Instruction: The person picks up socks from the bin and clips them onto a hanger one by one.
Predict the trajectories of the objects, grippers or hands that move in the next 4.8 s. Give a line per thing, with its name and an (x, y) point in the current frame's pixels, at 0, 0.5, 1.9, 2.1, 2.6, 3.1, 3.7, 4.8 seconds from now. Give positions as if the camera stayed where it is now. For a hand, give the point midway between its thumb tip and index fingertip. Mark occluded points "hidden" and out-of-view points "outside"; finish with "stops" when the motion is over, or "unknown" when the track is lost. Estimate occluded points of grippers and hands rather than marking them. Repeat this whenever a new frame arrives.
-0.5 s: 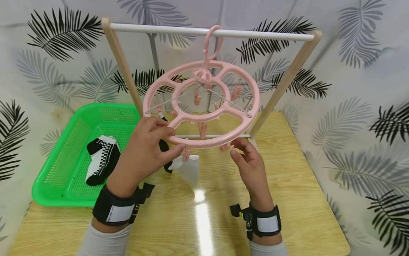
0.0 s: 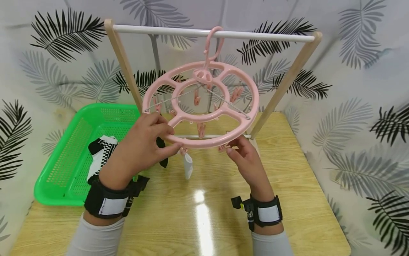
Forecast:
pink round clip hanger: (201, 100) (203, 100) (214, 95) stops
black and white checkered sock: (101, 155) (101, 155) (101, 155) (103, 153) (107, 152) (112, 147) (124, 140) (179, 162)
left hand: (180, 142) (178, 140) (109, 126) (110, 134) (111, 139) (113, 135) (124, 125) (171, 151)
right hand: (225, 140) (221, 145) (224, 146) stops

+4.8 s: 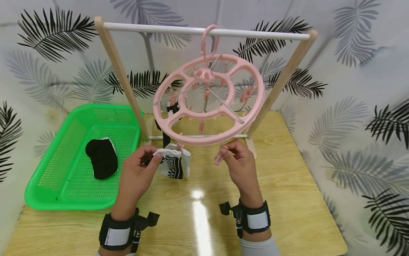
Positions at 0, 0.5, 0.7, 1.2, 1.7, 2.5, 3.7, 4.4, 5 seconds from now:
black and white checkered sock: (171, 163) (204, 177) (211, 178) (216, 175) (215, 176) (212, 176) (193, 162) stops
left hand: (166, 151) (200, 163) (207, 164) (209, 161) (203, 157) (199, 141) (194, 140) (186, 137) (181, 135)
right hand: (221, 149) (220, 150) (220, 150) (220, 151) (217, 151) (216, 151) (221, 150) (233, 150) (242, 142)

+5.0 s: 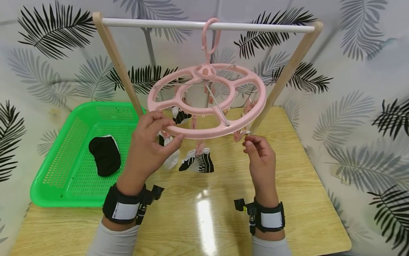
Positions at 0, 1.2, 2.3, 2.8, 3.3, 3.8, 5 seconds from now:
left hand: (181, 131) (174, 133) (173, 130) (164, 124) (131, 117) (111, 129) (107, 132)
right hand: (243, 139) (233, 133) (227, 138) (229, 139) stops

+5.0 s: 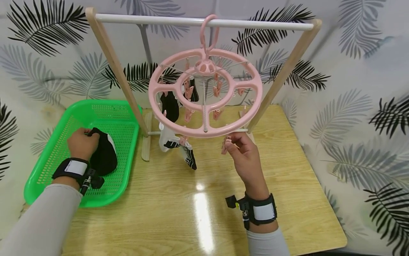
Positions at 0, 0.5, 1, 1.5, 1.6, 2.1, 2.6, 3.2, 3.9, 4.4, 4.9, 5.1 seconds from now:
plain black sock: (104, 153) (111, 127) (137, 143) (180, 178) (189, 175) (211, 172) (214, 169) (213, 170) (207, 169) stops
left hand: (103, 131) (110, 119) (137, 138) (177, 159) (185, 160) (204, 156) (211, 152) (212, 152) (208, 151) (196, 147) (195, 132) (197, 133)

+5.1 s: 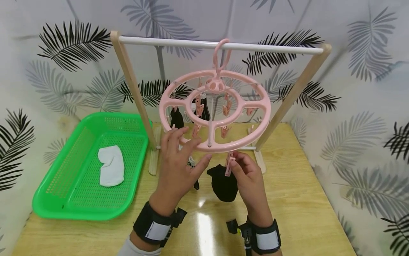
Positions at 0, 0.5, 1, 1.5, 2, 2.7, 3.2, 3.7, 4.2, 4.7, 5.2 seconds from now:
plain black sock: (224, 183) (223, 180) (201, 176) stops
left hand: (207, 147) (206, 146) (202, 147) (195, 147) (194, 146) (191, 146) (190, 146) (188, 144) (185, 143) (184, 143) (182, 141)
right hand: (229, 155) (230, 154) (235, 158) (240, 159) (242, 160) (244, 159) (251, 151) (249, 143) (245, 142) (241, 143) (241, 146)

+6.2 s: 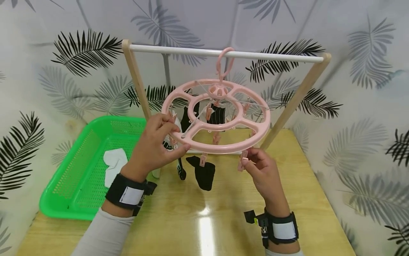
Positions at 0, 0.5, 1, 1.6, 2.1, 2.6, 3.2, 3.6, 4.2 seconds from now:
left hand: (186, 139) (185, 136) (166, 132) (133, 148) (118, 159) (116, 160) (120, 161) unknown

